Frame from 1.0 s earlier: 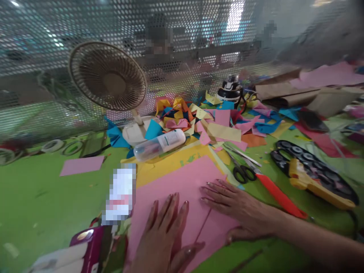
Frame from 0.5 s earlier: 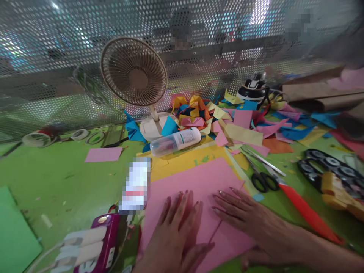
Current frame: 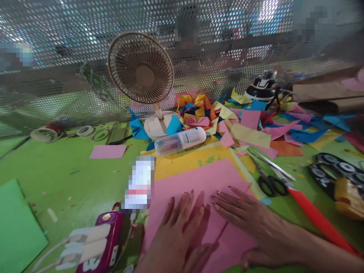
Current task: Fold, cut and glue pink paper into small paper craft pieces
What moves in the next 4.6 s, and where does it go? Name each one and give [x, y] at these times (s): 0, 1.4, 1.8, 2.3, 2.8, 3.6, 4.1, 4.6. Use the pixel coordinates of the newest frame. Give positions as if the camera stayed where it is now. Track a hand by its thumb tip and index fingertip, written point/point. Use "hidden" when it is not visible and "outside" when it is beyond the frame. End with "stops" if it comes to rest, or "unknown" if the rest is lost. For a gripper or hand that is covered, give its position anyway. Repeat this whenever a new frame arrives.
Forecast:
folded pink paper sheet: [204, 210] [202, 210] [201, 206] [201, 199] [205, 193] [198, 225] [205, 226] [203, 230]
left hand: [203, 241]/[208, 208] [207, 251]/[207, 209] [203, 248]/[207, 211] [202, 247]/[206, 211] [204, 245]/[208, 210] [193, 229]/[203, 204] [182, 231]/[200, 201] [180, 228]/[201, 204]
right hand: [244, 264]/[217, 210] [239, 265]/[216, 205] [238, 258]/[215, 205] [241, 246]/[218, 193] [239, 231]/[222, 182] [243, 267]/[217, 205] outside outside

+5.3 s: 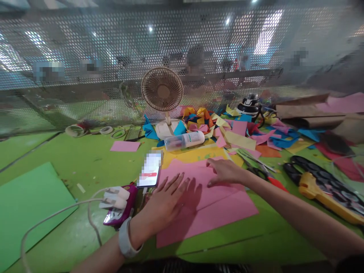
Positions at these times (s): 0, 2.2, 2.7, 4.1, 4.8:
folded pink paper sheet: [198, 184] [216, 198] [208, 202] [199, 182] [204, 179]
left hand: [181, 201]/[191, 181] [177, 187]/[185, 179] [174, 211]/[194, 200] [182, 193]/[189, 177] [215, 234]/[214, 198]
right hand: [208, 187]/[208, 168] [242, 164]/[234, 163] [241, 199]/[226, 185] [227, 186]/[238, 192] [229, 185]/[242, 193]

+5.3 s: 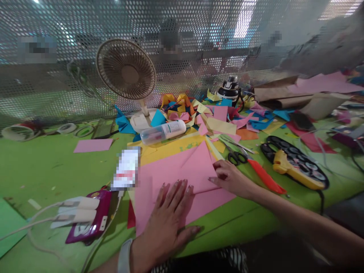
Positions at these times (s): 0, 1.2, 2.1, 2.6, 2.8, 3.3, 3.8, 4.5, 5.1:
folded pink paper sheet: [187, 172] [187, 174] [187, 174] [187, 174] [187, 174] [187, 177] [181, 181] [189, 177] [190, 177]
right hand: [210, 179]/[223, 184] [216, 186]/[222, 185] [218, 185]/[217, 176] [199, 239]/[191, 193] [208, 244]/[196, 193] [231, 234]/[219, 191] [185, 206]/[198, 205] [213, 198]/[226, 198] [200, 198]/[215, 196]

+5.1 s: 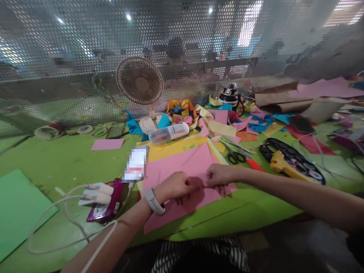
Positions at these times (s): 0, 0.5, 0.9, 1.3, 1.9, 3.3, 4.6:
red utility knife: [254, 165] [254, 165] [254, 165] [254, 165] [254, 165] [255, 161] [217, 151]
left hand: [202, 186]/[189, 199] [189, 190]/[172, 202] [162, 192]/[146, 210] [173, 181]/[176, 185] [179, 184]/[184, 183] [190, 205]/[193, 177] unknown
right hand: [199, 189]/[214, 189] [201, 189]/[214, 190] [202, 189]/[214, 189] [202, 189]/[213, 188] [202, 186]/[212, 187] [257, 164]/[250, 150] [215, 154]/[208, 149]

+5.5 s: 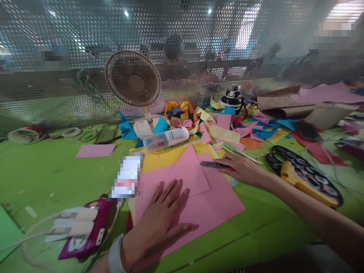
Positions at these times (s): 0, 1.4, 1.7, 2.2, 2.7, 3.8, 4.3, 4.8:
red utility knife: [225, 167] [236, 186] [234, 185] [233, 187] [230, 189] [229, 191] [227, 194] [226, 194]
right hand: [222, 169]/[213, 161] [229, 188]/[218, 182] [222, 188]/[214, 181] [223, 190]/[216, 184] [220, 191]/[212, 186] [220, 192]/[215, 186] [217, 194]/[213, 188] [214, 195]/[213, 192]

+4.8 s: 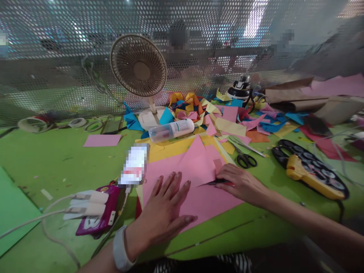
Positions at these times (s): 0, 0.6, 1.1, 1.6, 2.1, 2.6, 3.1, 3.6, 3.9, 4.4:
red utility knife: [231, 183] [226, 184] [224, 186] [222, 185] [217, 186] [215, 186] [213, 188] [210, 190] [209, 190] [209, 193]
right hand: [219, 184]/[217, 181] [217, 186]/[214, 183] [214, 188]/[211, 184] [218, 185]/[213, 180] [209, 185]/[204, 182] [208, 186]/[203, 182] [206, 188]/[201, 184] [204, 190]/[199, 186] [204, 192]/[200, 187] [206, 193]/[201, 189]

